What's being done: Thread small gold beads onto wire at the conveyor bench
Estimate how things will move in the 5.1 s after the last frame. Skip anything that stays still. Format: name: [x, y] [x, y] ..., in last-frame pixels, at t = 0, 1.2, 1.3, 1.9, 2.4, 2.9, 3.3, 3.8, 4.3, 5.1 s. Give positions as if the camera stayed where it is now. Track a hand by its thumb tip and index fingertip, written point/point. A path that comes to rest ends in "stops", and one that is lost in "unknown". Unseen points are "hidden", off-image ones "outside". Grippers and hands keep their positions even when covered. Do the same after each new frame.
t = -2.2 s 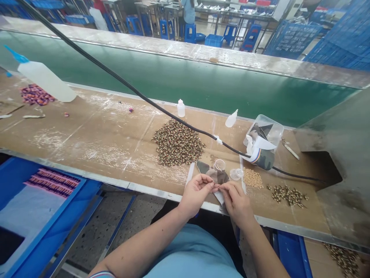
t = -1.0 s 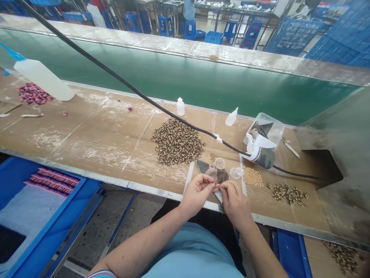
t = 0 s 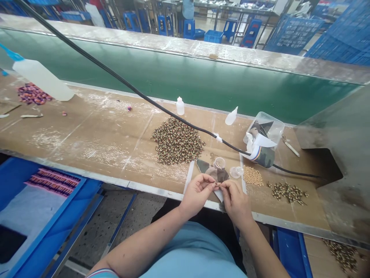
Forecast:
left hand: [218, 183]/[212, 183] [221, 189]/[214, 186] [221, 189]/[215, 186] [221, 191]/[214, 184] [223, 190]/[213, 183] [215, 186]/[209, 183] [214, 184]/[208, 182] [214, 183]/[210, 182] [219, 186]/[212, 184] [219, 186]/[213, 185]

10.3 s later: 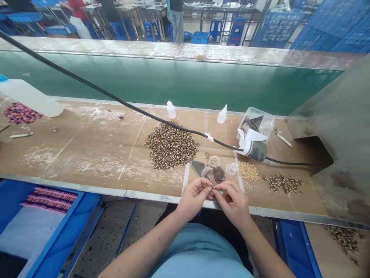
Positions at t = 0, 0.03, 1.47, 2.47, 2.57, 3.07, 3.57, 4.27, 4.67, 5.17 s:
thin wooden stick: hidden hidden hidden [212, 165] [214, 164] [217, 163] [212, 175] [210, 177] [216, 164] [218, 166]
small gold metal bead: hidden hidden hidden [184, 168] [184, 167] [195, 172] [202, 175] stops
left hand: [216, 187]/[212, 187] [216, 187]/[212, 188] [198, 183]/[201, 184] [176, 173]/[183, 171] [176, 174]/[182, 173] [196, 172]/[192, 171] [203, 174]/[200, 175] stops
right hand: [217, 191]/[215, 190] [217, 191]/[215, 190] [266, 183]/[268, 183] [216, 168]/[214, 165] [218, 166]/[217, 164] [223, 164]/[222, 165] [221, 176]/[219, 178] [219, 176]/[217, 178] [220, 165]/[219, 166] [223, 167]/[222, 168]

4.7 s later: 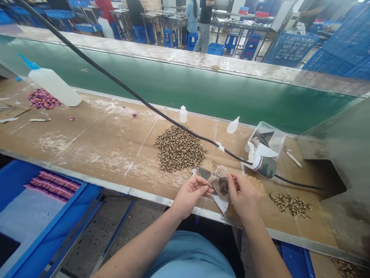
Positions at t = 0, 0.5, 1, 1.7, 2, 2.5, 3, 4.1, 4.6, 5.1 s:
thin wooden stick: [224, 175] [226, 177] [218, 186] [217, 186] [222, 185] [223, 177] [262, 197] hidden hidden hidden
small gold metal bead: [210, 186] [210, 186] [210, 186] [210, 186] [211, 187] [213, 187] [217, 191] [223, 195] stops
left hand: [212, 186]/[207, 185] [212, 186]/[206, 185] [212, 186]/[207, 185] [212, 187]/[207, 186] [212, 186]/[207, 186] [213, 187]/[209, 186] [218, 191]/[212, 190] [226, 195]/[219, 193] stops
right hand: [230, 176]/[227, 177] [232, 179]/[230, 180] [228, 187]/[224, 189] [225, 187]/[222, 189] [229, 187]/[226, 188] [226, 182]/[224, 177] [269, 199]/[266, 202] [228, 198]/[224, 198] [227, 199]/[223, 198] [225, 200]/[222, 200]

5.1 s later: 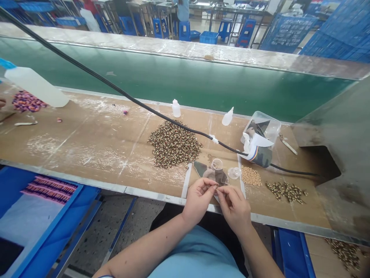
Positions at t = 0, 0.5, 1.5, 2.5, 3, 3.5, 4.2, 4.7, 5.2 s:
thin wooden stick: hidden hidden hidden hidden hidden hidden hidden [229, 187] [225, 177]
left hand: [220, 186]/[215, 185] [219, 186]/[213, 186] [218, 186]/[213, 185] [220, 188]/[214, 187] [219, 187]/[213, 187] [221, 189]/[215, 188] [221, 192]/[215, 191] [219, 194]/[215, 191] [184, 168]/[188, 168]
right hand: [220, 192]/[217, 192] [219, 190]/[217, 192] [222, 191]/[218, 192] [223, 194]/[218, 190] [222, 196]/[216, 189] [223, 191]/[220, 193] [221, 195]/[219, 193] [237, 193]/[234, 191] [277, 189]/[277, 189]

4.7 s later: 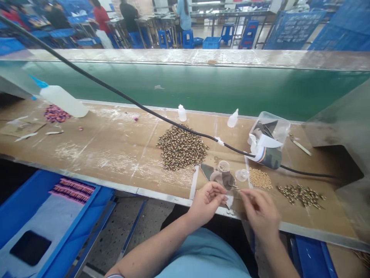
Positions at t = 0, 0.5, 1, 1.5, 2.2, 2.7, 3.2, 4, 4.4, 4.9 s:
thin wooden stick: [236, 188] [232, 179] [228, 170] [226, 169] [227, 176] [222, 179] [223, 177] [227, 169] [221, 179] [221, 179]
small gold metal bead: hidden hidden [196, 171] [213, 176] stops
left hand: [226, 196]/[222, 193] [191, 170]/[194, 170] [194, 173]/[195, 173] [214, 179]/[213, 178] [215, 179]/[211, 179] stops
right hand: [244, 195]/[242, 193] [287, 191]/[288, 191] [230, 174]/[231, 168] [231, 169]/[229, 172] [237, 177]/[235, 179] [230, 180]/[228, 183] [233, 179]/[230, 181] [233, 171]/[232, 173] [230, 180]/[228, 183] [229, 180]/[227, 183]

